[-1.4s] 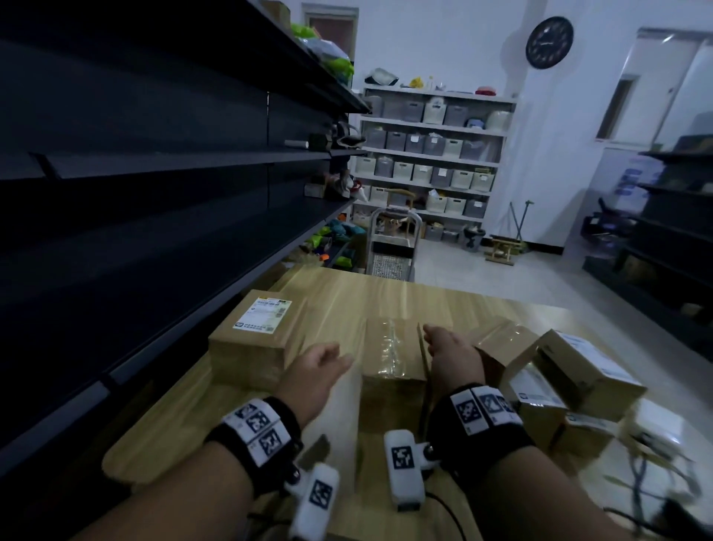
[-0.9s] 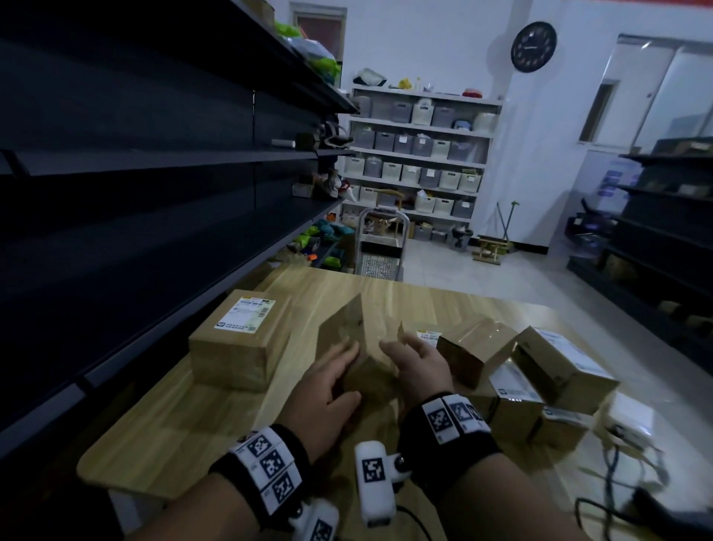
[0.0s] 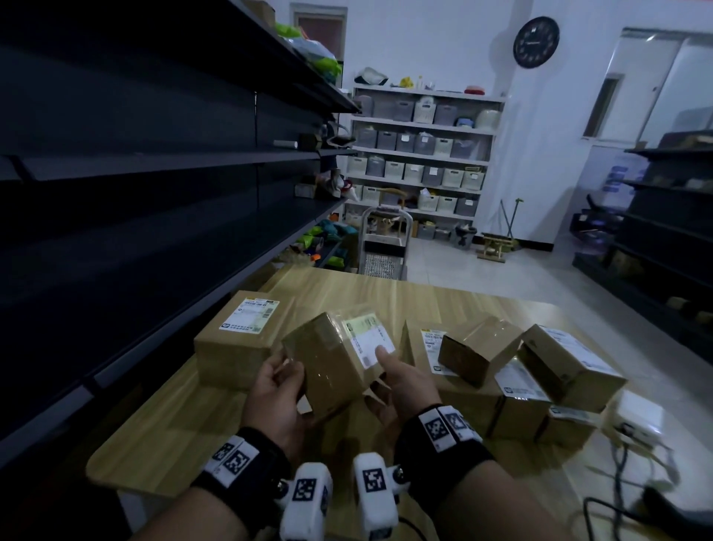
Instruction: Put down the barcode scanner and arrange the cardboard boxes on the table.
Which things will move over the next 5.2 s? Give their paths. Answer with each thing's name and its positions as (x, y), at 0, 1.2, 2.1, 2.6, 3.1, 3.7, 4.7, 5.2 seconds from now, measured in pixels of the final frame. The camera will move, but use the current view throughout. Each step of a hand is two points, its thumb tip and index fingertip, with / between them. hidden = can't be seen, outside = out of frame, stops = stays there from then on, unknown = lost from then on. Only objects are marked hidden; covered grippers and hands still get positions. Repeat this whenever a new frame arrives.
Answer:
taped cardboard box with yellow-green label: (338, 359) (322, 361) (308, 348) (316, 352) stops
small cardboard box with white label: (480, 349) (480, 349) (480, 349) (480, 349) (485, 347) (476, 336) (349, 306) (250, 295)
left hand: (299, 363)/(296, 345) (290, 371)/(269, 314) (273, 375)/(267, 323) (350, 347)/(339, 314) (481, 358)/(451, 317) (505, 340)/(451, 334) (307, 313)/(324, 300) (220, 287)/(229, 288)
right hand: (368, 351)/(368, 359) (322, 369)/(349, 335) (301, 349)/(340, 315) (403, 316)/(413, 309) (546, 348)/(536, 352) (519, 349)/(499, 348) (358, 323)/(366, 311) (274, 266)/(271, 291)

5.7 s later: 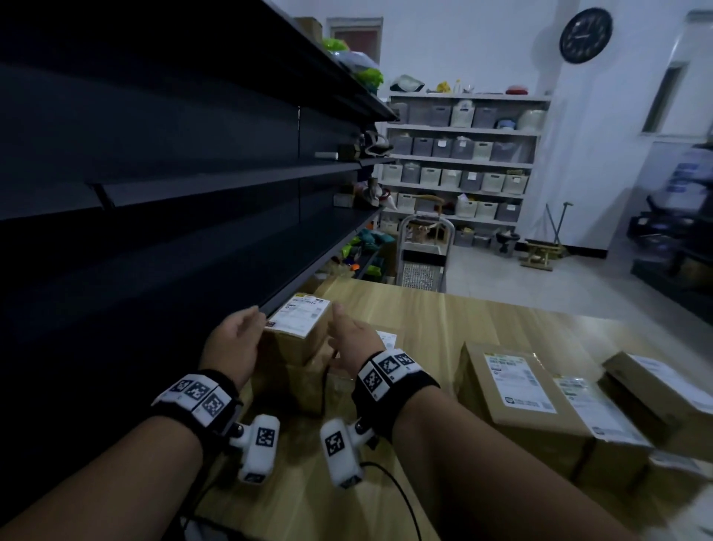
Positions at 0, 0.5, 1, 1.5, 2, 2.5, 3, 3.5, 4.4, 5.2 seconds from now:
large cardboard box with white label: (521, 404) (521, 404) (531, 411) (505, 409) (471, 398) (449, 390) (465, 387) stops
tall narrow taped cardboard box: (602, 429) (602, 429) (602, 429) (602, 429) (602, 429) (602, 429) (609, 433) (616, 436) (500, 340) (360, 333)
left hand: (261, 313)/(261, 307) (383, 310)/(380, 304) (491, 396)/(475, 392) (462, 387)/(454, 376) (384, 385)/(389, 386) (387, 385)/(390, 364) (504, 381)/(500, 365) (599, 406)/(582, 429) (497, 314)/(497, 330) (331, 280)/(335, 301)
right hand: (329, 297)/(323, 329) (472, 324)/(450, 337) (593, 368)/(575, 385) (525, 376)/(519, 375) (458, 404)/(466, 377) (438, 397)/(446, 368) (560, 377)/(564, 367) (673, 414)/(657, 417) (549, 339)/(532, 340) (395, 314)/(381, 332)

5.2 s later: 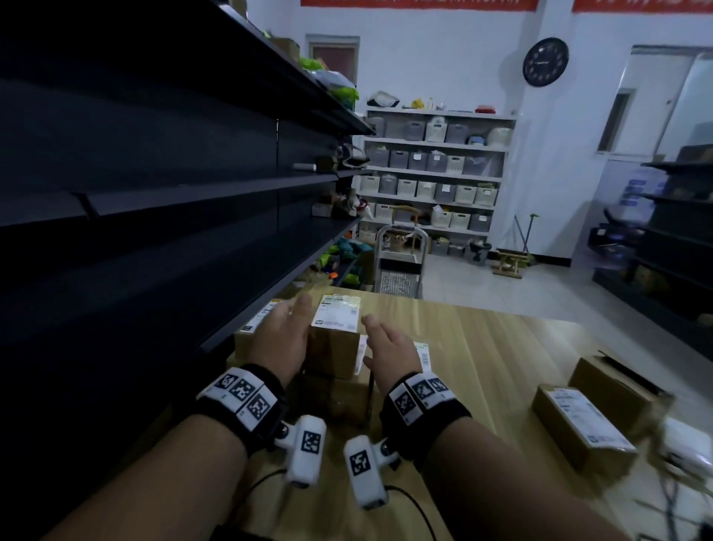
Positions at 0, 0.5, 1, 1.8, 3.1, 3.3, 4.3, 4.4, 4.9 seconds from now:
small flat cardboard box: (583, 429) (583, 429) (583, 429) (583, 429) (410, 350) (397, 351) (385, 347) stops
left hand: (307, 284)/(311, 305) (293, 298)/(288, 323) (316, 283)/(328, 311) (551, 389)/(555, 418) (408, 325)/(420, 355) (398, 332)/(403, 354) (393, 306)/(386, 307) (422, 309)/(416, 307) (538, 346)/(517, 369)
right hand: (367, 316)/(354, 332) (355, 307)/(348, 330) (407, 312)/(395, 320) (673, 384)/(639, 408) (448, 341)/(431, 353) (435, 339)/(418, 360) (445, 329)/(437, 332) (473, 325)/(459, 333) (666, 360)/(646, 376)

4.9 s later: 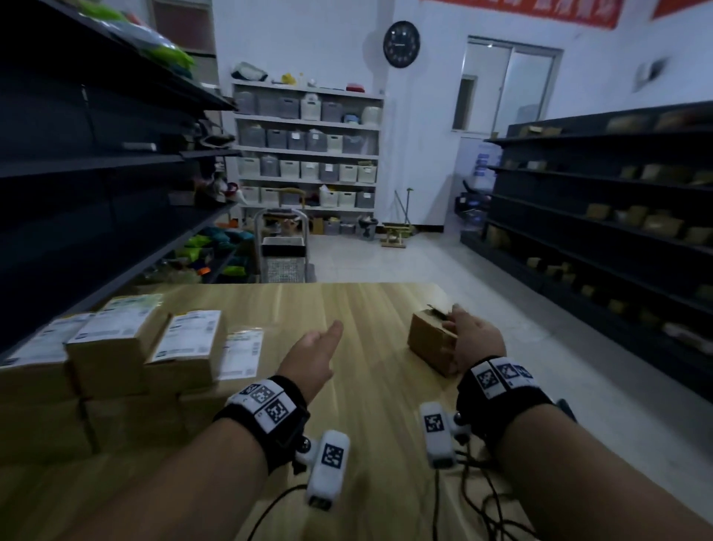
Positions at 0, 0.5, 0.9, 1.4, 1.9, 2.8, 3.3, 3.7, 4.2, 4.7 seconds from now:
cardboard box with loose flap: (435, 340) (439, 340) (423, 343) (357, 344) (292, 313) (270, 345) (274, 327) (255, 334) (253, 340) (250, 335)
left hand: (340, 316)/(336, 340) (370, 327)/(365, 343) (358, 335)/(355, 347) (329, 315)/(334, 325) (281, 330)/(251, 310) (247, 324)/(243, 313) (232, 310)/(238, 311) (236, 324)/(220, 342) (229, 316)/(220, 309) (301, 336)/(301, 335)
right hand: (452, 306)/(442, 322) (434, 327)/(466, 313) (433, 344)/(442, 333) (393, 335)/(385, 348) (323, 313)/(328, 313) (291, 329)/(279, 335) (258, 324)/(298, 295) (250, 328)/(277, 293) (263, 321)/(290, 300) (347, 323)/(355, 316)

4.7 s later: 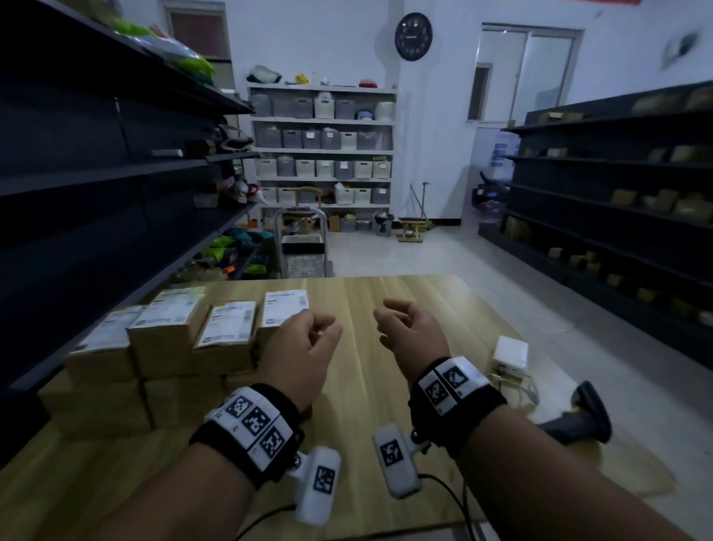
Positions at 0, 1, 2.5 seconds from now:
black barcode scanner: (577, 421) (582, 424) (412, 349)
left hand: (335, 320)/(334, 320) (530, 394)/(511, 376) (419, 379)/(409, 372)
right hand: (376, 308)/(382, 302) (613, 397)/(610, 407) (446, 316)/(422, 338)

